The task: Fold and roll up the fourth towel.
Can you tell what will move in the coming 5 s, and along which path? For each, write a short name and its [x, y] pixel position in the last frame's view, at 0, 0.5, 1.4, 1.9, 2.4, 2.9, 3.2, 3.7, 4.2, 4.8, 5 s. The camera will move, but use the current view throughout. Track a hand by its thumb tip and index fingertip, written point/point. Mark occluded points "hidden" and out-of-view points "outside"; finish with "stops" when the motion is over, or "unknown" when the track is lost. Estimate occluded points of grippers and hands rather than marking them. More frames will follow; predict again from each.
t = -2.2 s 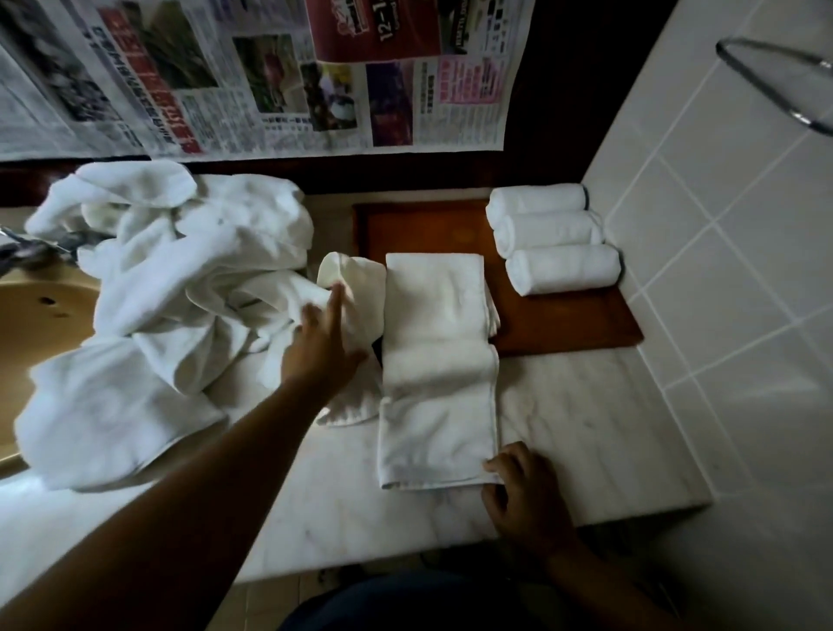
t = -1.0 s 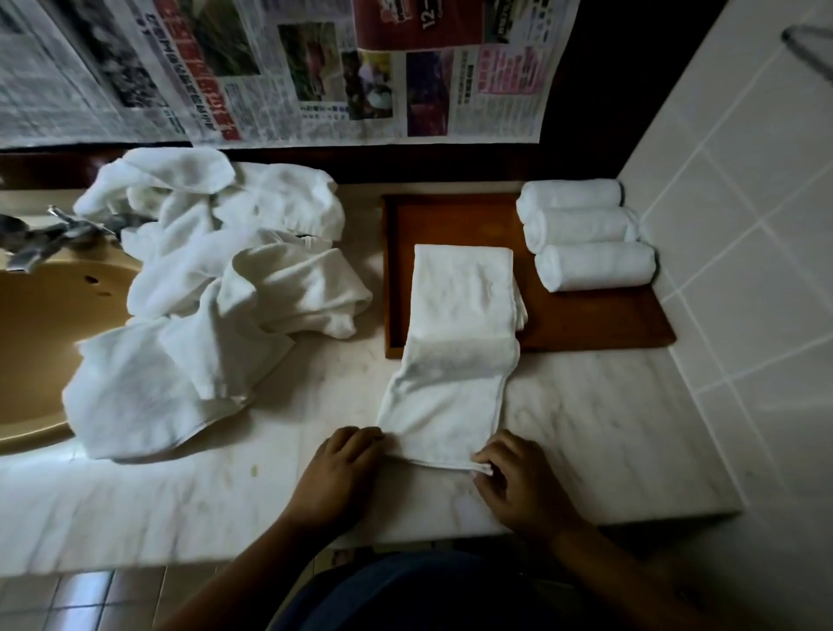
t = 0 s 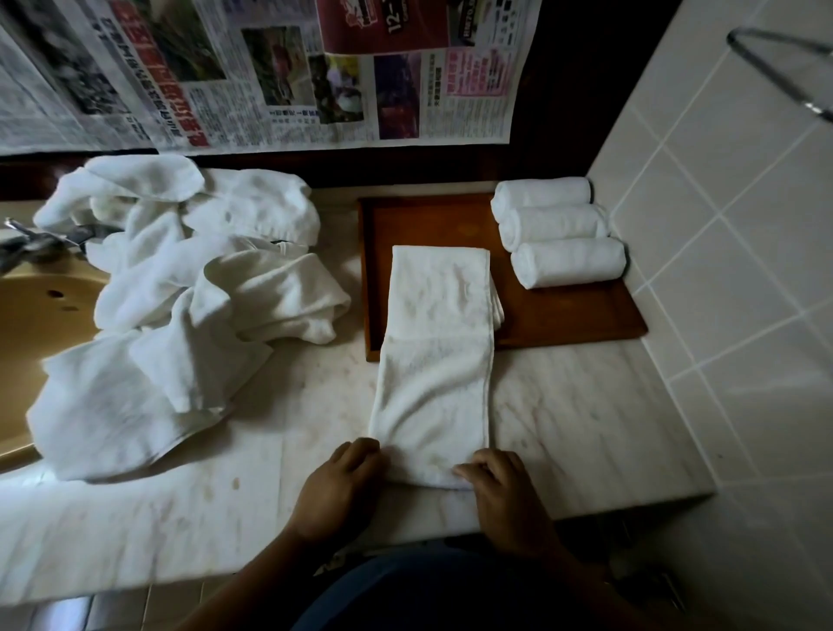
left hand: [381, 482]/[384, 465] [376, 487]/[380, 470] [383, 480]/[383, 473] [380, 471]/[386, 460] [377, 485]/[383, 452] [382, 437]/[378, 437] [383, 481]/[388, 452] [388, 422]/[387, 430] [386, 405]/[377, 412] [390, 439]/[387, 430] [381, 449]/[387, 428]
right hand: [473, 477]/[459, 470] [463, 466]/[452, 461] [470, 474]/[466, 470] [467, 462]/[471, 467] [480, 472]/[464, 456] [475, 459]/[463, 451] [467, 477]/[463, 450] [468, 425]/[473, 420] [471, 460]/[467, 430] [468, 461]/[466, 433] [464, 448]/[464, 420]

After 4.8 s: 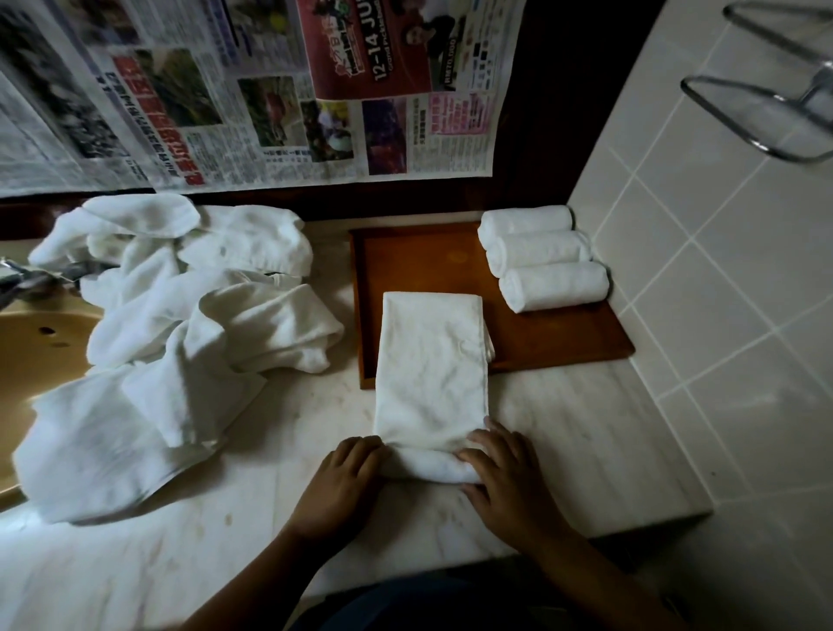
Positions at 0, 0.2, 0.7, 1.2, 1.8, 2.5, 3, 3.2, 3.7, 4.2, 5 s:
white hand towel: [432, 390] [432, 391] [432, 397] [435, 399] [433, 403] [435, 401] [435, 403] [435, 406] [441, 419] [440, 420] [442, 433]
left hand: [385, 468]/[382, 458] [377, 478]/[382, 456] [387, 454]/[390, 455] [390, 436]/[374, 438] [388, 488]/[389, 458] [391, 461]/[394, 443] [387, 457]/[388, 461] [384, 454]/[387, 459] [395, 514]/[392, 483] [398, 500]/[394, 475] [413, 477]/[401, 481]
right hand: [464, 487]/[462, 459] [460, 474]/[459, 445] [466, 454]/[462, 446] [458, 477]/[467, 460] [467, 478]/[460, 458] [466, 463]/[461, 454] [457, 492]/[456, 461] [456, 481]/[453, 458] [465, 465]/[465, 474] [456, 509]/[462, 461] [457, 523]/[481, 497]

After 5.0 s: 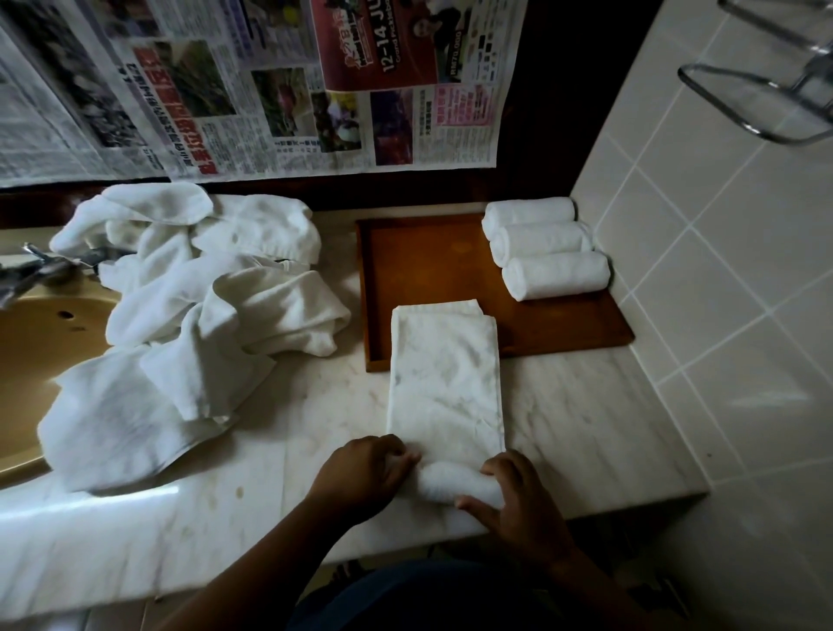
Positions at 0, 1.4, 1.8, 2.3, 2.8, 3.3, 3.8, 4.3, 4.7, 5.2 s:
left hand: [417, 452]/[405, 458] [406, 527]/[409, 474] [422, 500]/[410, 475] [409, 458]/[404, 460] [406, 428]/[399, 450] [420, 468]/[409, 453] [415, 458]/[401, 461] [418, 471]/[401, 450] [427, 479]/[410, 448] [437, 490]/[416, 459]
right hand: [458, 497]/[482, 474] [464, 457]/[478, 478] [467, 484]/[468, 473] [453, 487]/[463, 462] [434, 494]/[449, 459] [424, 491]/[440, 464] [450, 456]/[455, 465] [457, 444]/[465, 466] [455, 450]/[457, 455] [462, 434]/[476, 461]

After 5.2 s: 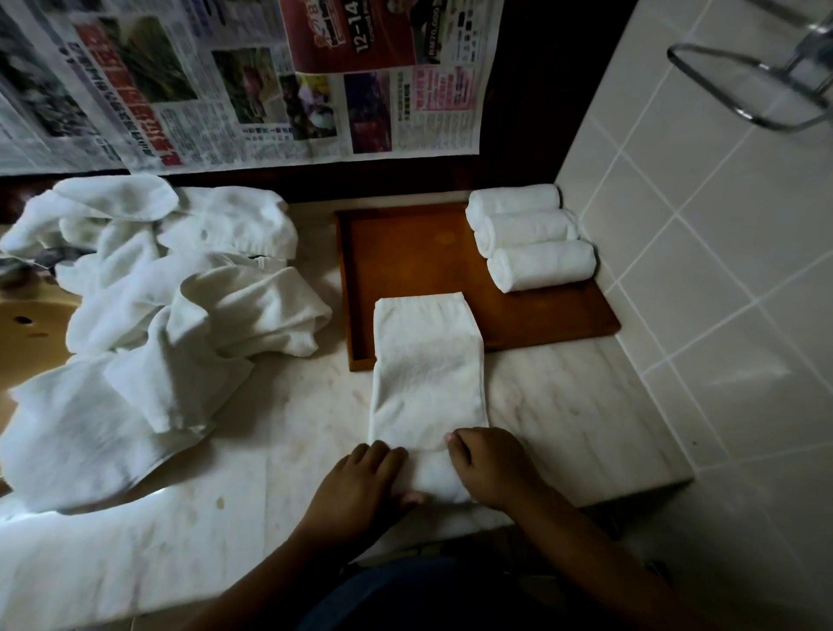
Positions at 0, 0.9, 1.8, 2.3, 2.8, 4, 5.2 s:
white hand towel: [428, 414] [421, 413] [427, 427] [428, 427] [426, 422] [421, 392] [417, 423]
left hand: [425, 493]/[404, 460] [439, 494]/[409, 464] [424, 458]/[411, 462] [436, 504]/[418, 462] [430, 462]/[404, 454] [436, 446]/[413, 409] [413, 485]/[401, 420]
right hand: [450, 433]/[464, 459] [454, 422]/[469, 451] [465, 457]/[475, 470] [462, 442]/[470, 466] [461, 450]/[460, 454] [456, 401]/[459, 414] [437, 408]/[448, 431]

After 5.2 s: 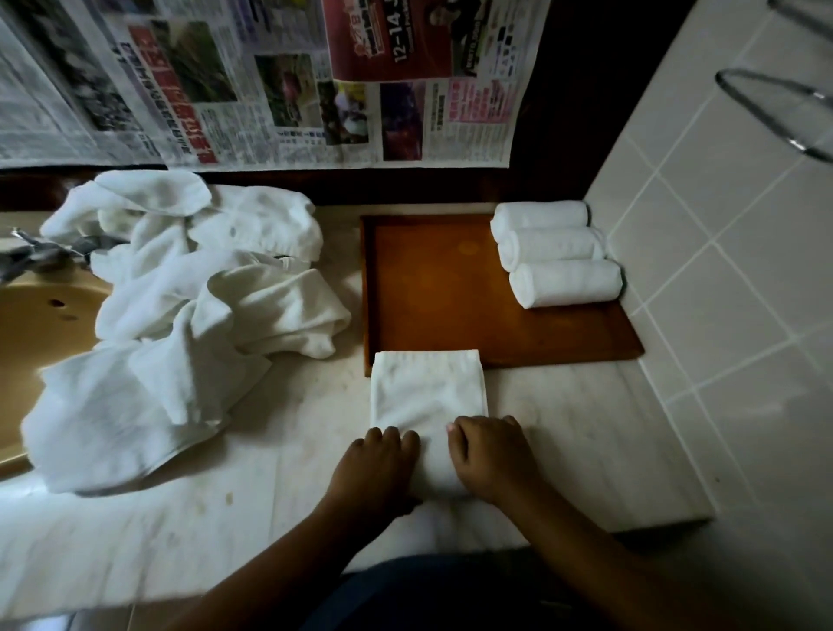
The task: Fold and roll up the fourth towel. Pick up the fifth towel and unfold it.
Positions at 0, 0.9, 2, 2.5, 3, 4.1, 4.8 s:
white hand towel: [429, 436] [413, 455] [398, 382] [447, 355] [569, 333] [586, 323] [586, 323]
white hand towel: [234, 329] [234, 329] [234, 329] [234, 329] [234, 329] [234, 329] [252, 329]
left hand: [421, 499]/[414, 431] [399, 505]/[393, 438] [412, 324]/[391, 312] [451, 301]/[415, 286] [559, 310]/[542, 331] [292, 476]/[295, 444] [151, 480]/[148, 437]
right hand: [451, 422]/[460, 446] [449, 511]/[428, 431] [396, 394]/[409, 373] [471, 367]/[477, 329] [603, 327]/[598, 297] [370, 451]/[343, 424] [205, 402]/[216, 395]

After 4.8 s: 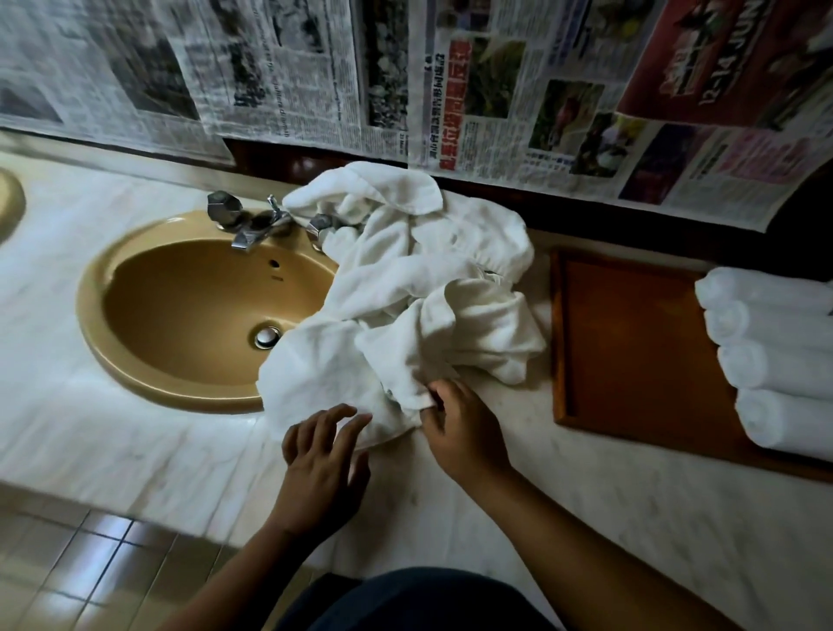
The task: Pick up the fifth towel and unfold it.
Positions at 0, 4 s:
white hand towel: [449, 336] outside

